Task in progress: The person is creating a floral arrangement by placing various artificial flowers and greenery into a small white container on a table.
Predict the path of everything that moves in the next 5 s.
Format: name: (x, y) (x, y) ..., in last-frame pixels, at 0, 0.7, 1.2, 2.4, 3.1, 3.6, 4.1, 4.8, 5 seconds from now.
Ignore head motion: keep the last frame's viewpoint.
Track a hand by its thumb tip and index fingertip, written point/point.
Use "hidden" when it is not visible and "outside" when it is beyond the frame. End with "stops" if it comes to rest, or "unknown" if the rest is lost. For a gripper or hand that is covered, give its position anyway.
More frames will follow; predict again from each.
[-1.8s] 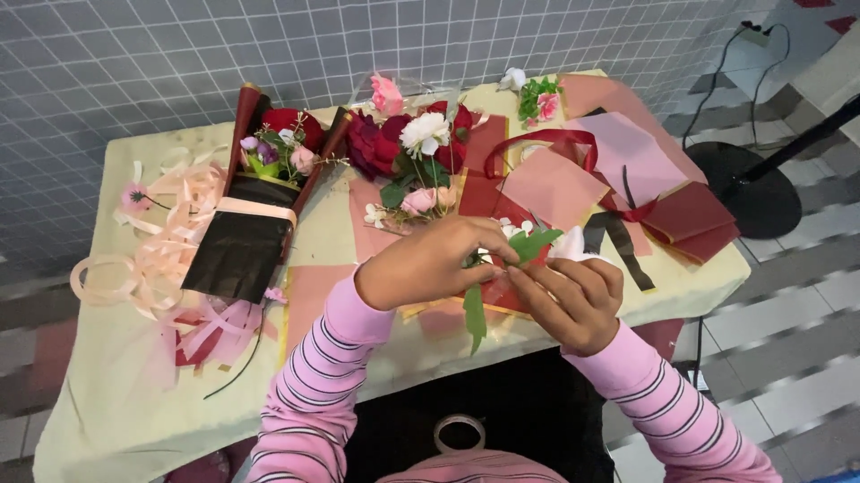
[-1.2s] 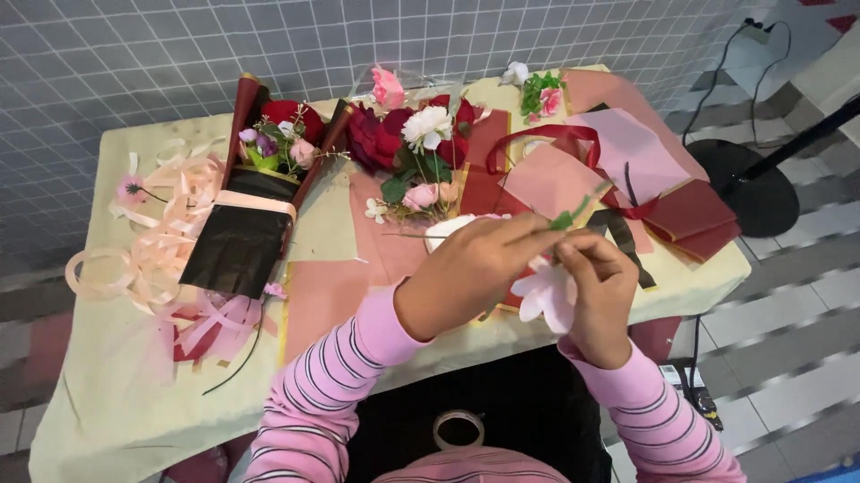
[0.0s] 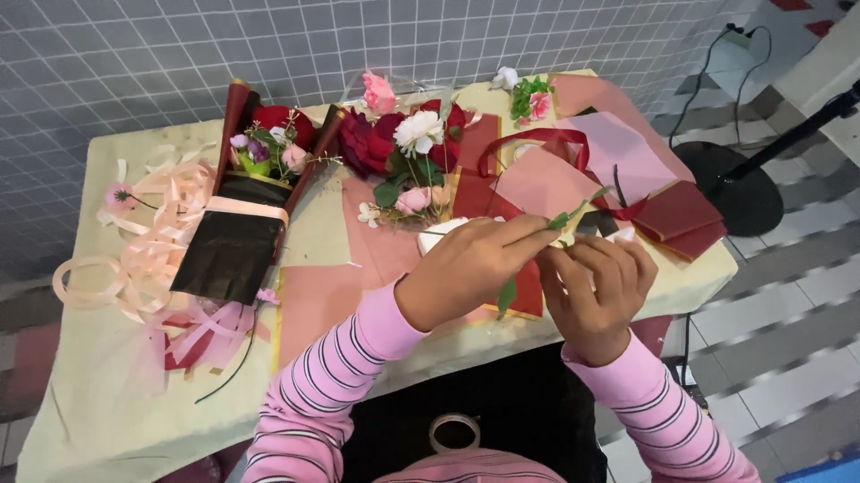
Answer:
pink lily with leafy stem: (578, 231) (567, 296) (565, 300) (576, 247) (551, 310) (573, 332) (530, 337) (451, 247) (402, 236)
left hand: (523, 240)/(551, 233) (530, 245)/(545, 247) (520, 257)/(550, 255) (518, 257)/(557, 243) (533, 257)/(560, 254) (547, 284)/(571, 288) (502, 307)/(520, 301) (412, 292)/(412, 269) (432, 298)/(435, 267)
right hand: (548, 244)/(549, 252) (545, 266)/(554, 260) (551, 278)/(551, 264) (549, 252)/(591, 251) (555, 259)/(564, 263) (556, 305)/(561, 283) (499, 326)/(508, 316) (519, 264)/(511, 250) (462, 279)/(449, 267)

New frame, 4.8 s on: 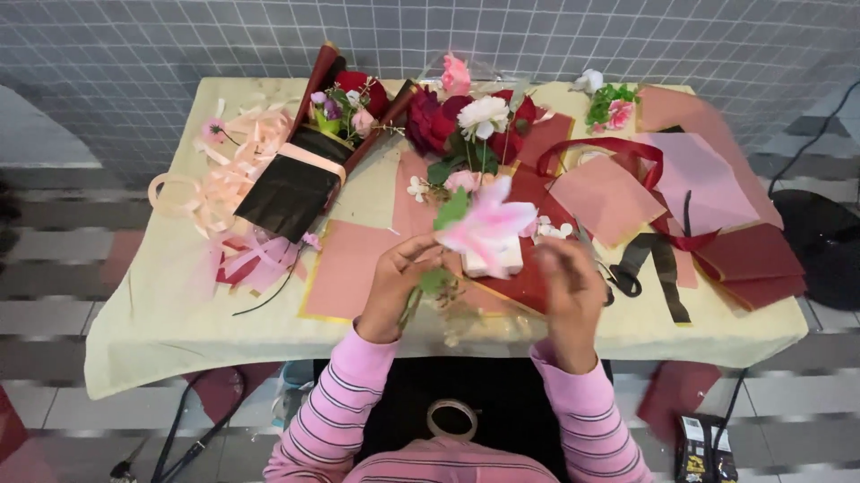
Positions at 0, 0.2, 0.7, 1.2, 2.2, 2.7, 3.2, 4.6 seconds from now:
pink lily with leafy stem: (484, 225) (439, 204) (515, 85) (414, 69) (405, 75) (387, 80) (439, 80) (428, 69)
left hand: (437, 258)/(442, 238) (454, 268)/(465, 240) (430, 196)/(455, 186) (436, 164)/(452, 176) (424, 176)/(435, 185) (424, 175)/(433, 187) (423, 181)/(429, 191) (418, 175)/(427, 184)
right hand: (545, 253)/(542, 239) (487, 257)/(477, 243) (488, 150)/(494, 139) (440, 114)/(442, 103) (427, 120)/(431, 106) (418, 122)/(417, 121) (408, 133)/(415, 129) (420, 117)/(417, 125)

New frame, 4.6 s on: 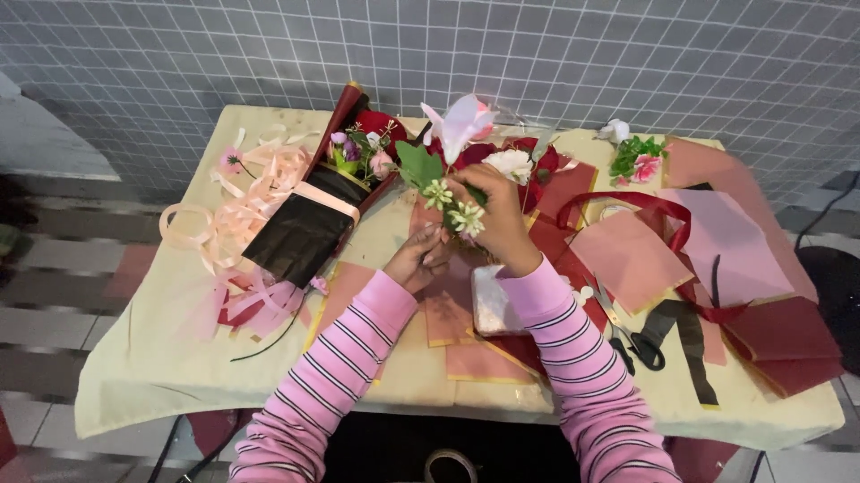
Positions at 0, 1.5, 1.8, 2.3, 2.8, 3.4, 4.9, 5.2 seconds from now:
pink lily with leafy stem: (457, 129) (389, 115) (451, 115) (581, 128) (658, 180) (718, 220) (639, 169) (675, 166)
white block base with roses: (496, 301) (496, 301) (496, 301) (496, 301) (496, 291) (482, 242) (485, 248) (487, 248)
cream-white flower stem: (508, 165) (508, 165) (508, 165) (508, 165) (515, 176) (466, 104) (539, 190) (541, 188)
left hand: (438, 229)/(447, 240) (421, 214)/(431, 219) (435, 216)/(442, 225) (483, 257)/(460, 262) (497, 290)/(470, 272) (472, 240)/(457, 217) (477, 253)/(463, 211) (476, 255)/(460, 207)
right hand: (447, 181)/(443, 189) (490, 179)/(475, 137) (443, 232)/(442, 214) (513, 213)/(500, 216) (546, 203)/(550, 200) (581, 208)/(585, 202) (537, 216)/(531, 206) (556, 219)/(550, 208)

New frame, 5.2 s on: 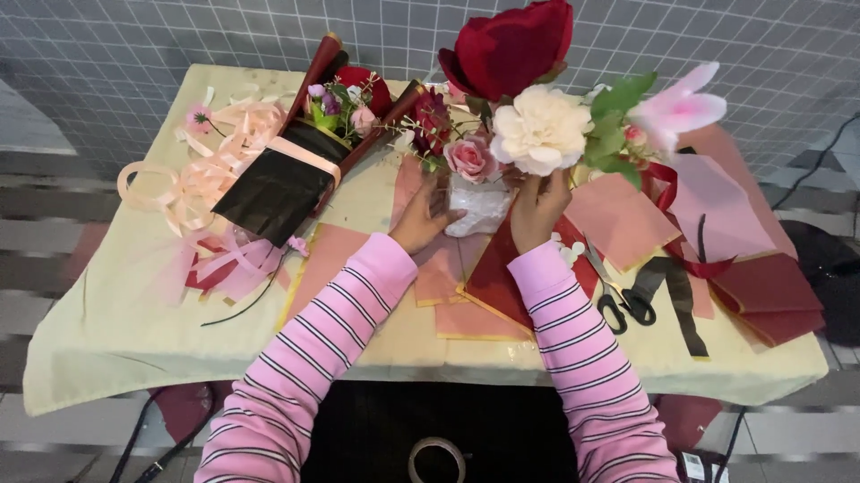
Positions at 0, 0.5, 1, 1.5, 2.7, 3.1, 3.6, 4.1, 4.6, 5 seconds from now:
pink lily with leafy stem: (676, 110) (666, 127) (571, 209) (657, 100) (593, 97) (595, 109) (594, 127) (587, 128) (577, 137) (579, 127)
cream-white flower stem: (540, 129) (511, 96) (506, 68) (546, 120) (537, 154) (544, 162) (539, 167) (544, 160) (534, 154) (540, 148)
left hand: (468, 213)/(449, 164) (462, 207)/(446, 162) (462, 204)/(449, 165) (470, 215)/(454, 168) (469, 222)/(455, 175) (474, 220)/(462, 181) stops
right hand: (550, 174)/(545, 163) (527, 157)/(526, 155) (512, 174)/(525, 172) (529, 162)/(530, 161) (503, 183)/(515, 168) (509, 183)/(520, 167) (509, 187)/(525, 169) (508, 191)/(529, 171) (505, 191)/(520, 173) (501, 200)/(528, 183)

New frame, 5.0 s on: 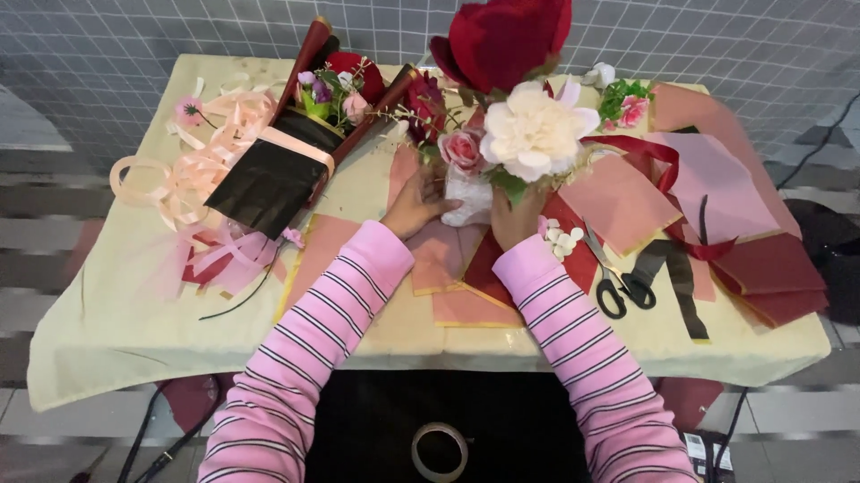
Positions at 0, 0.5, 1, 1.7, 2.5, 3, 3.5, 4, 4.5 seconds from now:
pink lily with leafy stem: (575, 107) (517, 58) (546, 69) (573, 164) hidden hidden hidden (555, 104) (532, 64)
white block base with roses: (466, 199) (458, 174) (458, 170) (464, 195) (458, 175) (450, 179) (466, 192) (468, 195) (464, 180)
cream-white flower stem: (531, 130) (449, 63) (503, 105) (519, 239) (525, 63) (531, 27) (616, 125) (751, 120) (634, 106)
left hand: (465, 207)/(455, 167) (451, 176)/(436, 138) (449, 180)/(429, 138) (440, 185)/(446, 178) (444, 159)/(418, 144) (457, 177)/(429, 159) (478, 204)/(457, 170) (472, 203)/(446, 182) (468, 189)/(440, 172)
right hand: (496, 185)/(524, 167) (452, 190)/(493, 141) (459, 192)/(481, 150) (453, 192)/(483, 154) (452, 185)/(473, 156) (497, 163)/(499, 148) (508, 178)/(511, 167) (585, 147)/(579, 148) (577, 144)/(569, 144)

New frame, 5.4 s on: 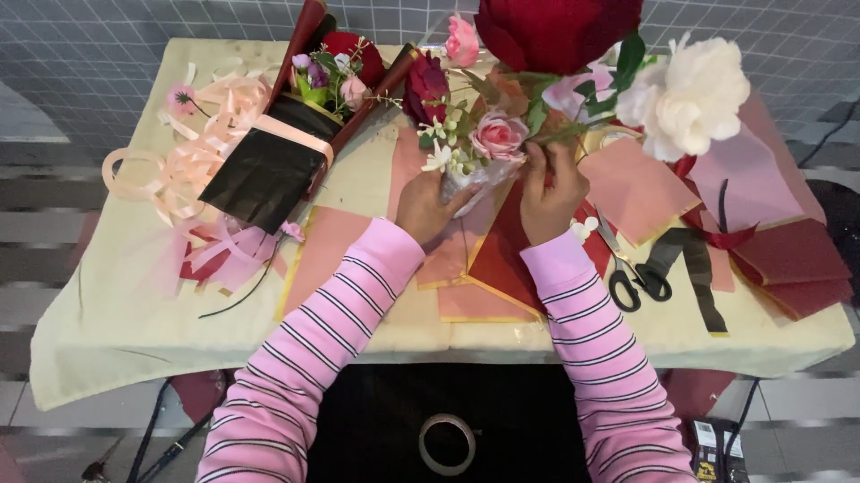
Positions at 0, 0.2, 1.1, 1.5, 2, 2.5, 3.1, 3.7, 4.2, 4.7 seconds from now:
pink lily with leafy stem: (578, 91) (567, 97) (536, 111) (549, 123) (538, 124) (528, 124) (553, 73) (588, 103) (592, 108) (588, 114)
white block base with roses: (478, 182) (481, 183) (475, 191) (485, 197) (477, 202) (486, 195) (489, 182) (494, 187) stops
cream-white flower stem: (695, 98) (678, 103) (607, 101) (623, 115) (552, 108) (623, 104) (628, 230) (684, 155) (656, 140) (660, 132)
left hand: (478, 191)/(449, 173) (479, 190)/(454, 164) (478, 200)/(469, 183) (486, 206)/(475, 172) (472, 203)/(472, 187) (474, 196)/(476, 178) (477, 189)/(471, 171) (474, 195)/(471, 178) (474, 200)/(471, 184) (473, 205)/(469, 191)
right hand: (535, 145)/(535, 148) (534, 142)/(533, 141) (512, 161)/(517, 162) (532, 153)/(533, 160) (501, 178)/(515, 172) (525, 162)/(525, 160) (530, 179)/(522, 169) (562, 155)/(559, 142) (551, 155)/(553, 139) (552, 151)/(544, 148)

